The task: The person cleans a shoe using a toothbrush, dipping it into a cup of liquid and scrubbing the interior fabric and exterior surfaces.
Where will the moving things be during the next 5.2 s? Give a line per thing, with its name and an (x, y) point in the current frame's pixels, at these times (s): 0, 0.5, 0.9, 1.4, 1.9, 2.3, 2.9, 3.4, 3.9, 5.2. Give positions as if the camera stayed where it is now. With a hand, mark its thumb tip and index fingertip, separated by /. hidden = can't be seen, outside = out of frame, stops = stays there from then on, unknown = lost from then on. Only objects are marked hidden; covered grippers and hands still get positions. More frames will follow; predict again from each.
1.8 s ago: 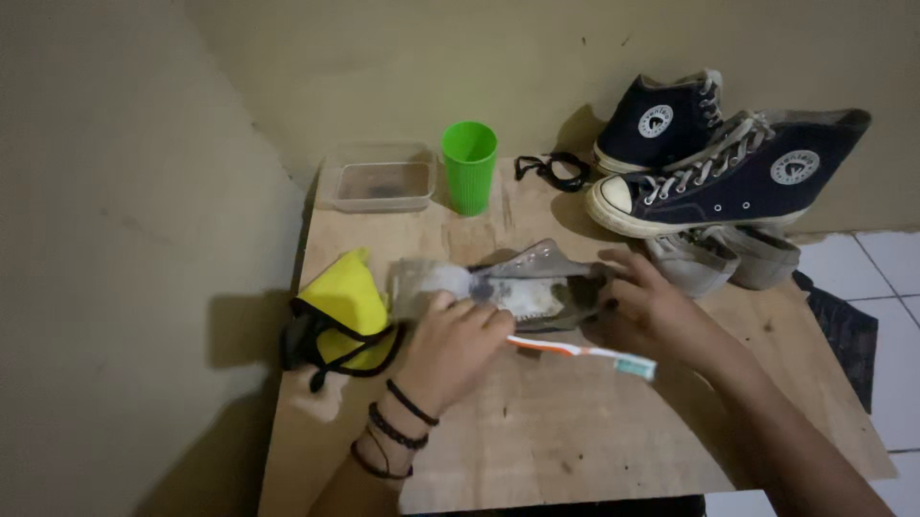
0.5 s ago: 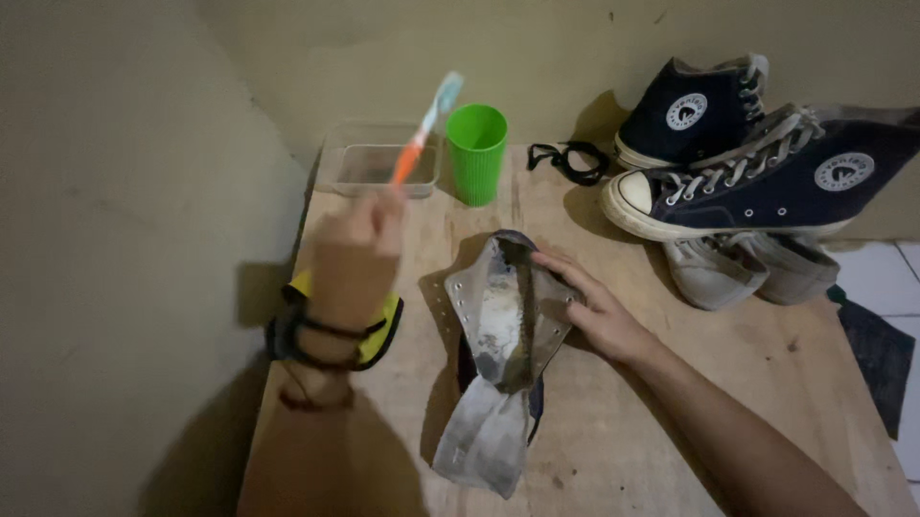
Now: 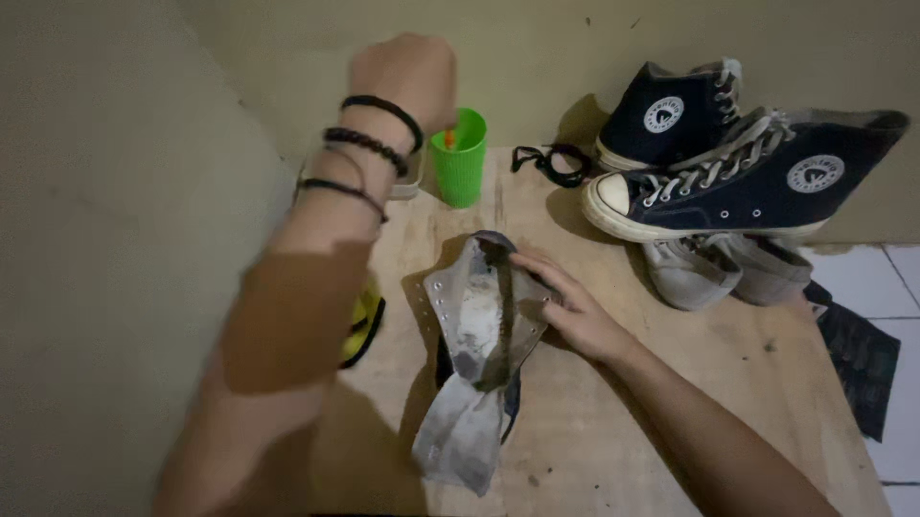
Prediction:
orange and white toothbrush: (448, 132) (461, 127) (438, 125) (434, 129) (445, 133) (446, 132) (374, 247) (450, 341) (455, 329) (481, 313)
left hand: (445, 114)/(435, 94) (461, 95)/(446, 112) (439, 88)/(429, 106) (443, 100)/(431, 113) (447, 103)/(440, 122) (456, 114)/(443, 128) (336, 243)/(346, 265) (438, 372)/(439, 360) (454, 365)/(443, 359) (473, 354)/(479, 353)
right hand: (536, 302)/(512, 261) (542, 306)/(510, 258) (548, 312)/(511, 258) (527, 305)/(509, 256) (529, 307)/(510, 256) (526, 301)/(510, 261) (520, 302)/(512, 253) (488, 217)/(460, 237) (497, 259)/(469, 248) (501, 241)/(475, 249)

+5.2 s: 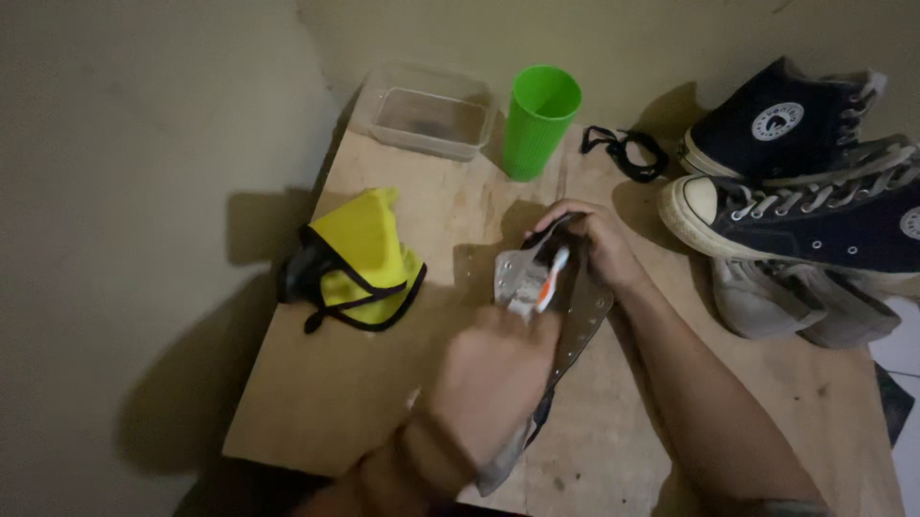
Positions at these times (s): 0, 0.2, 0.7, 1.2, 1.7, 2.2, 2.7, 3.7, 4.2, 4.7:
orange and white toothbrush: (542, 302) (542, 323) (553, 288) (529, 297) (529, 289) (555, 292) (558, 327) (525, 325) (513, 310) (500, 316)
left hand: (526, 344)/(532, 344) (530, 369)/(535, 371) (535, 329)/(540, 325) (517, 349)/(528, 327) (526, 331)/(535, 319) (541, 319)/(548, 328) (529, 366)/(539, 342) (508, 371)/(513, 354) (502, 356)/(508, 350) (496, 367)/(499, 354)

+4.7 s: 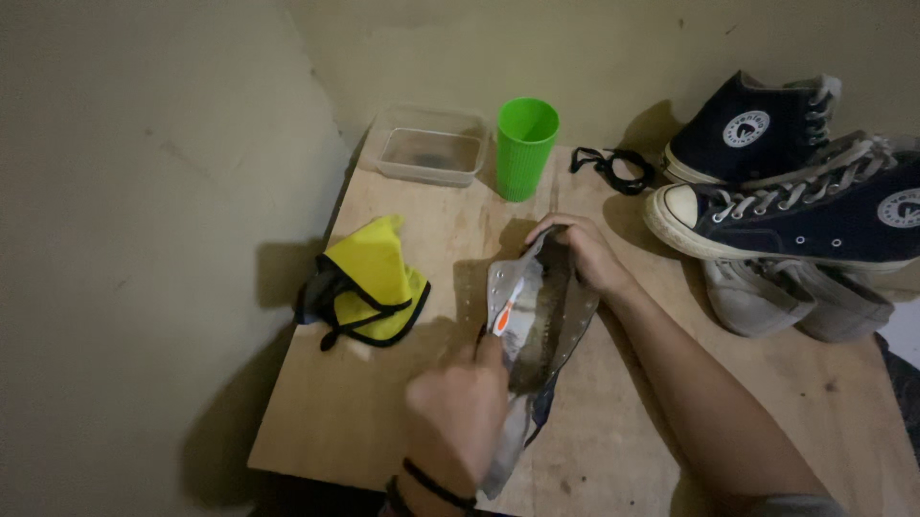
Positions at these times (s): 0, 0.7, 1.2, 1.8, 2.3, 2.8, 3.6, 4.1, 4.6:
orange and white toothbrush: (499, 326) (535, 352) (536, 349) (534, 343) (539, 336) (545, 326) (541, 305) stops
left hand: (498, 374)/(500, 363) (526, 397)/(516, 380) (513, 376)/(513, 369) (517, 374)/(518, 359) (514, 373)/(520, 362) (528, 352)/(531, 329) (522, 329)/(529, 329) (530, 317)/(535, 318) (522, 326)/(528, 327)

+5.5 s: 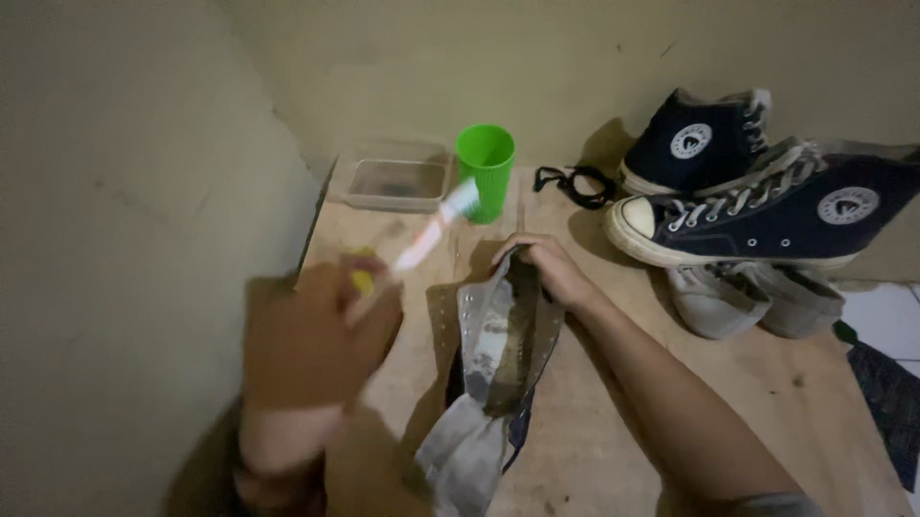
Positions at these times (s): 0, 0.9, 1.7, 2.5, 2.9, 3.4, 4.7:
orange and white toothbrush: (410, 257) (475, 148) (472, 140) (439, 217) (471, 353) (477, 364) (484, 378)
left hand: (411, 311)/(386, 288) (486, 132)/(470, 140) (481, 118)/(469, 133) (409, 205)/(419, 218) (453, 400)/(452, 392) (475, 380)/(474, 420) (502, 442)/(511, 403)

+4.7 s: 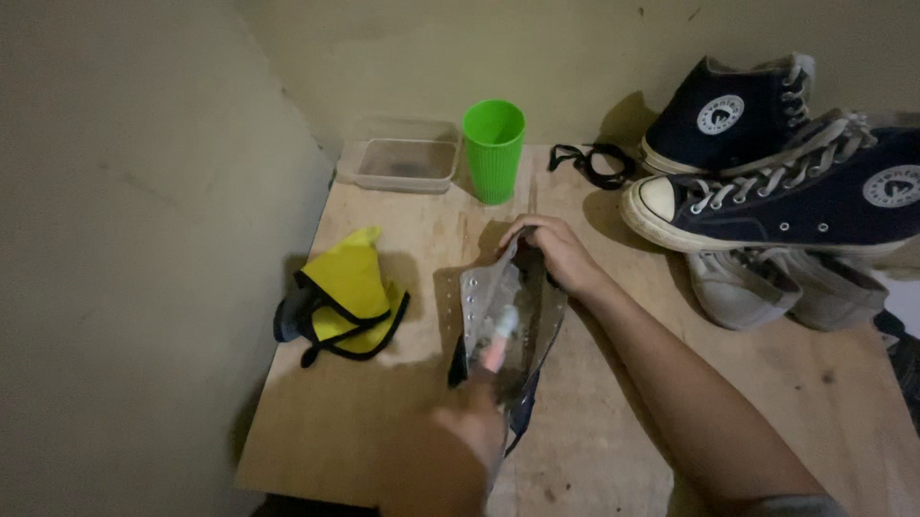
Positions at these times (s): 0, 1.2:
left hand: (508, 425)/(518, 388) (502, 420)/(501, 379)

